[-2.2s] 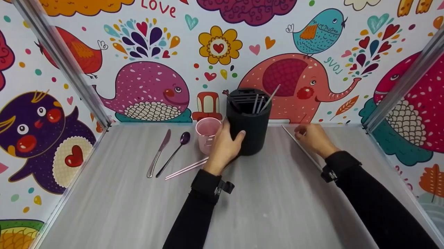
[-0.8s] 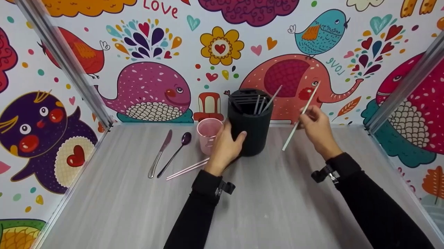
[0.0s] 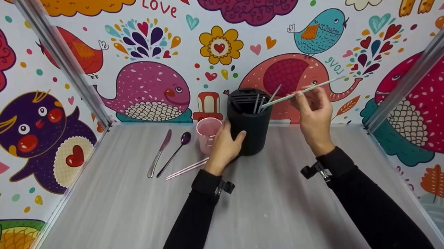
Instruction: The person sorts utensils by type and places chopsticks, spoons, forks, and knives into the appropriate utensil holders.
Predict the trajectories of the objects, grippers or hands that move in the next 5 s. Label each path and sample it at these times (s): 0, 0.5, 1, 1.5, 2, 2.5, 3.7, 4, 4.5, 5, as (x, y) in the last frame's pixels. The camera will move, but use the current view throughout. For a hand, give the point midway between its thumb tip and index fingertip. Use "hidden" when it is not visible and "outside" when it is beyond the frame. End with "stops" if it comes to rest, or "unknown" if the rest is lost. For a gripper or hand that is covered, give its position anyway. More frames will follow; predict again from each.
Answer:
pale green chopstick: (302, 92) (280, 98) (273, 98) stops
pink chopstick: (189, 169) (189, 169) (189, 169) (189, 169) (189, 169) (189, 169) (189, 169) (189, 169) (189, 169) (209, 169)
left hand: (236, 127) (236, 127) (235, 127) (235, 127) (235, 127) (236, 127) (238, 136) (222, 156) (204, 167) (203, 168)
right hand: (298, 94) (274, 104) (266, 112) (266, 111) (275, 112) (272, 121) (260, 126) stops

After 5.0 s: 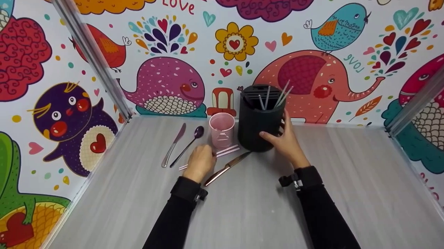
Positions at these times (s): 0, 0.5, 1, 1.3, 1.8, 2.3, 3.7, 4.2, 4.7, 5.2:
pink chopstick: (215, 156) (214, 159) (214, 159) (217, 160) (228, 158) (228, 164) (280, 99) (281, 94) stops
left hand: (214, 161) (212, 162) (212, 165) (217, 162) (228, 164) (234, 163) (278, 104) (278, 105) (277, 111) (273, 124)

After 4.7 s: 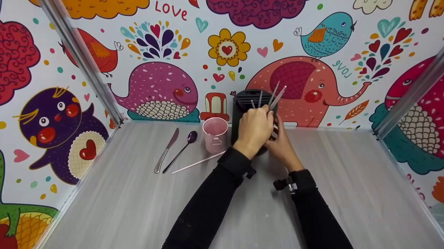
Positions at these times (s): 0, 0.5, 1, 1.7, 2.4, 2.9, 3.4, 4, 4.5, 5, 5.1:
pink chopstick: (201, 162) (201, 162) (201, 162) (200, 165) (200, 175) (202, 169) stops
gold table knife: (221, 172) (221, 172) (221, 172) (221, 172) (221, 172) (228, 187) (229, 187) (244, 177) (232, 149) (211, 119) (209, 117)
left hand: (270, 115) (266, 128) (213, 150) (198, 169) (197, 177) (208, 177) (226, 189) (240, 181) (231, 157) (212, 123) (210, 119)
right hand: (267, 127) (267, 127) (265, 126) (266, 126) (266, 127) (266, 126) (266, 126) (267, 126) (264, 141) (230, 146) (229, 144)

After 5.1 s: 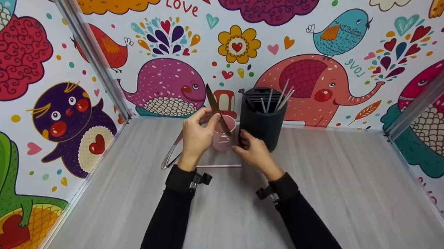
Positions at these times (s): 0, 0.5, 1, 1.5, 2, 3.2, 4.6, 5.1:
pink chopstick: (209, 166) (209, 166) (209, 166) (209, 166) (209, 166) (209, 166) (214, 174) (212, 169)
gold table knife: (219, 114) (221, 117) (218, 118) (213, 117) (212, 120) (216, 128) stops
left hand: (219, 116) (222, 120) (220, 125) (213, 122) (210, 124) (207, 142) (214, 176) (212, 166)
right hand: (236, 142) (229, 138) (229, 138) (231, 139) (231, 139) (243, 142) (274, 122) (275, 122)

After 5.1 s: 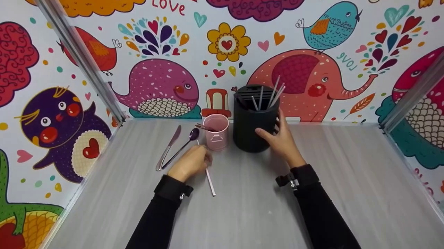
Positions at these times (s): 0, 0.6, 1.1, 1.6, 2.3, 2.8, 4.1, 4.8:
pink chopstick: (207, 169) (202, 169) (198, 161) (182, 128) (233, 97) (267, 91) (278, 90) (275, 91)
left hand: (206, 166) (201, 164) (198, 161) (183, 131) (238, 101) (268, 96) (274, 104) (277, 108)

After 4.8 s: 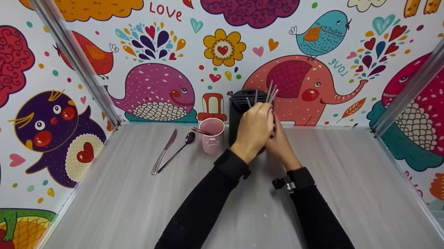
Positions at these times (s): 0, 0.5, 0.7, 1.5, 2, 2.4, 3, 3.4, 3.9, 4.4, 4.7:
purple spoon: (178, 151) (178, 151) (178, 151) (178, 149) (179, 150) (181, 139) (172, 115) (192, 112) (213, 114) (224, 114) (226, 108)
left hand: (271, 112) (259, 141) (233, 142) (177, 155) (179, 157) (181, 147) (177, 118) (206, 118) (231, 112) (237, 111) (238, 109)

